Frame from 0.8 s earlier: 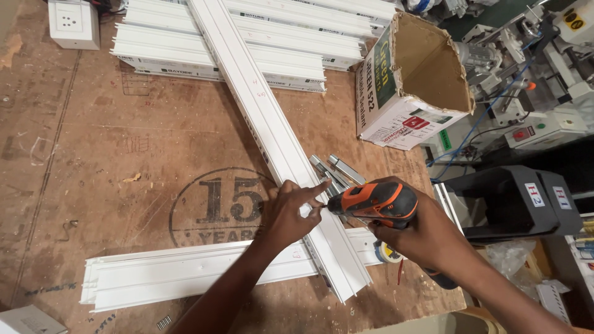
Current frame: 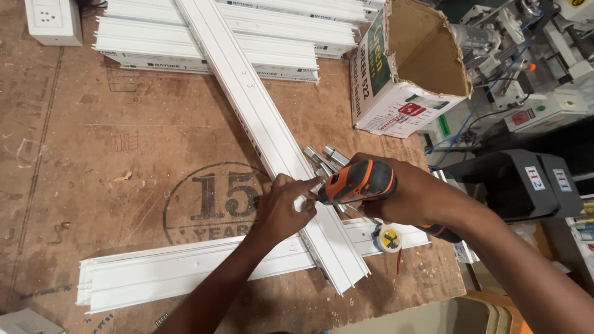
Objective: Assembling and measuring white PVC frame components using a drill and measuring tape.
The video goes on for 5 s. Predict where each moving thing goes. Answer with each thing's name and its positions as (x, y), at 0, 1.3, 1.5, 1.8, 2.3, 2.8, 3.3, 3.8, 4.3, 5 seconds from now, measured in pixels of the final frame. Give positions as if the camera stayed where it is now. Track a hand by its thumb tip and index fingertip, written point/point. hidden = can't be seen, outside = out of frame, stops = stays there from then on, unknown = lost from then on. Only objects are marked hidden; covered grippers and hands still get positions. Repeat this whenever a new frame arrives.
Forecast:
orange and black cordless drill: (364, 183) (373, 176) (375, 176) (375, 175) (374, 175) (373, 174) (372, 174) (373, 175) (371, 176) (371, 180)
left hand: (309, 206)/(323, 176) (387, 165)/(406, 146) (389, 163)/(407, 147) (388, 164)/(406, 152) (387, 162)/(402, 156) (386, 163)/(401, 156) (386, 163)/(401, 156) (386, 164)/(403, 157) (383, 167)/(400, 159) (377, 173)/(385, 151)
right hand: (361, 212)/(335, 186) (359, 206)/(359, 189) (356, 206)/(355, 190) (358, 205)/(359, 188) (360, 204)/(360, 186) (361, 205)/(359, 181) (361, 206)/(361, 183) (362, 206)/(362, 185) (356, 207)/(359, 183) (358, 209)/(359, 189)

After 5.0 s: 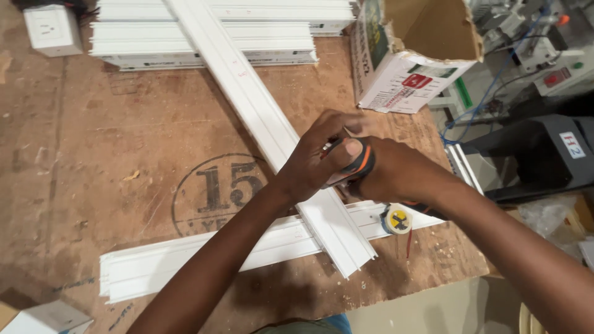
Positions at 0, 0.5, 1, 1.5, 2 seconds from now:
orange and black cordless drill: (353, 161) (349, 166) (355, 169) (370, 142) (354, 129)
left hand: (352, 153)/(365, 129) (205, 295)/(206, 290) (208, 308)/(207, 304) (256, 212)/(259, 204) (290, 151)/(291, 137)
right hand: (344, 192)/(346, 171) (348, 204)/(327, 183) (350, 205)/(326, 179) (357, 182)/(342, 153) (338, 164)/(329, 137)

